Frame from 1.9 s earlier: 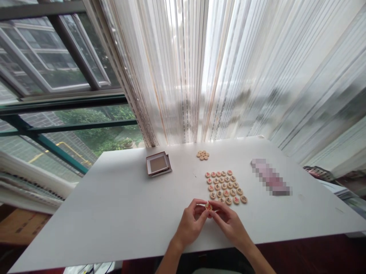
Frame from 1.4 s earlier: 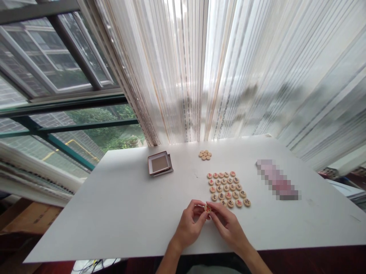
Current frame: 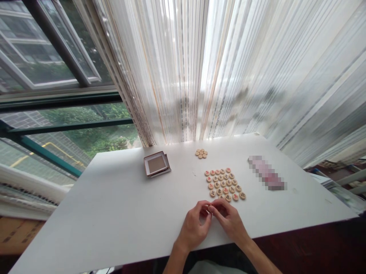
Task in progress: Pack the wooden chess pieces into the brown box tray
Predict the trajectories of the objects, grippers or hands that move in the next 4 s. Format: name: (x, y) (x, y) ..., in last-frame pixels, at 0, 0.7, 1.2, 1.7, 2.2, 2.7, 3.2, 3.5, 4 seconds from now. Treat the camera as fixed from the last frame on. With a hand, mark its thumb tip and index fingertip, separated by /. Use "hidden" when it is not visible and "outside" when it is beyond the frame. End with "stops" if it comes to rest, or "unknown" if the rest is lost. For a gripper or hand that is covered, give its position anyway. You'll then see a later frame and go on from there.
left hand: (212, 214)/(212, 205) (211, 211)/(208, 204) (209, 207)/(206, 206) (207, 207)/(208, 204) (210, 212)/(208, 206) (209, 212)/(208, 207) (208, 207)/(207, 206) (204, 204)/(207, 205) (208, 209)/(207, 207)

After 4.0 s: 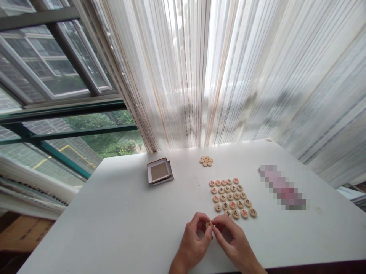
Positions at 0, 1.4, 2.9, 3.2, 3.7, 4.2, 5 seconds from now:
round wooden chess piece with red character: (209, 225) (220, 217) stops
left hand: (212, 226)/(211, 224) (220, 218)/(222, 217) (218, 221)/(221, 219) (219, 221)/(221, 219) (219, 220)/(223, 216) stops
right hand: (215, 228)/(212, 226) (262, 206)/(259, 203) (261, 206)/(259, 204) (258, 209)/(257, 204) (254, 211)/(254, 205) (255, 210)/(254, 204) (254, 211)/(249, 204)

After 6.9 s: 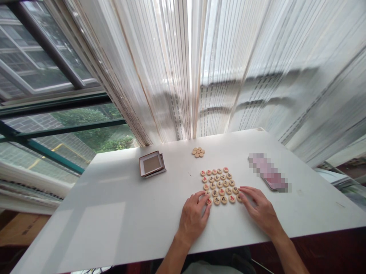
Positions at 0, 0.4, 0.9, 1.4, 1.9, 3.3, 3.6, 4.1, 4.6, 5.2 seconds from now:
left hand: (208, 205)/(211, 195) (207, 205)/(208, 195) (214, 210)/(219, 201) (210, 204)/(210, 191) (196, 162)/(196, 154) (205, 159)/(203, 146) (204, 159)/(202, 146) (199, 159)/(198, 149) (197, 159)/(198, 153) (195, 163)/(199, 161)

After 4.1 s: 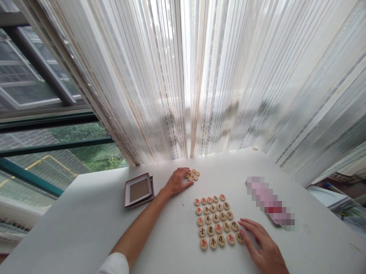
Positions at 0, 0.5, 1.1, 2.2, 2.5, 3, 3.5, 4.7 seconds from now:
round wooden chess piece with red character: (190, 179) (189, 180) hidden (189, 261) (198, 268) stops
left hand: (193, 183)/(192, 171) (191, 183)/(193, 176) (189, 188)/(193, 186) (189, 269)/(195, 258) (198, 272)/(199, 261) (196, 265)/(197, 255) (195, 266)/(196, 255) (196, 273)/(200, 260)
right hand: (243, 233)/(240, 224) (242, 232)/(240, 222) (242, 232)/(239, 222) (224, 268)/(216, 254) outside/(197, 267) outside/(196, 269) outside/(198, 266) outside/(198, 268)

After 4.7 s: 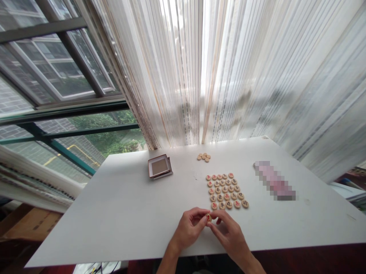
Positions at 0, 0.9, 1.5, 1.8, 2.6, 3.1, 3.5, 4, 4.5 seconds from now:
round wooden chess piece with red character: (209, 218) (208, 218) (209, 217) (208, 216) (210, 220) (210, 219) (209, 216) (199, 187) (200, 180)
left hand: (209, 218)/(212, 213) (209, 218)/(211, 214) (209, 219)/(211, 212) (208, 218)/(207, 213) (213, 225)/(213, 220) (212, 224)/(212, 218) (211, 218)/(210, 215) (203, 186)/(203, 183) (203, 179)/(201, 177)
right hand: (211, 222)/(210, 217) (211, 223)/(211, 217) (212, 223)/(210, 217) (213, 224)/(209, 216) (213, 219)/(212, 220) (214, 219)/(211, 216) (214, 218)/(210, 215) (215, 218)/(212, 215) (238, 199)/(235, 197)

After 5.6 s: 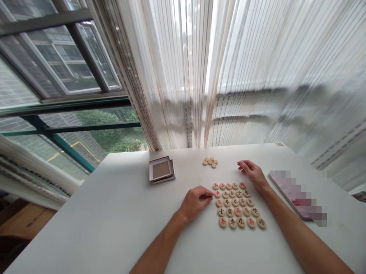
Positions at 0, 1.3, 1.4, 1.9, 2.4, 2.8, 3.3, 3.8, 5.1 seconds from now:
round wooden chess piece: (214, 166) (214, 166) (214, 166) (216, 165) (211, 172) (207, 182) (209, 186) stops
left hand: (212, 198)/(214, 195) (212, 198)/(212, 191) (212, 199)/(212, 191) (209, 192)/(210, 187) (204, 186)/(206, 184) (209, 192)/(209, 184) (210, 192)/(209, 188) (209, 193)/(210, 189) (207, 187)/(207, 186)
right hand: (240, 162)/(238, 164) (228, 165)/(226, 163) (222, 164)/(220, 162) (216, 170)/(214, 170) (209, 173)/(208, 170) (209, 180)/(207, 180) (211, 188)/(207, 185) (211, 187)/(208, 187) (211, 192)/(206, 187)

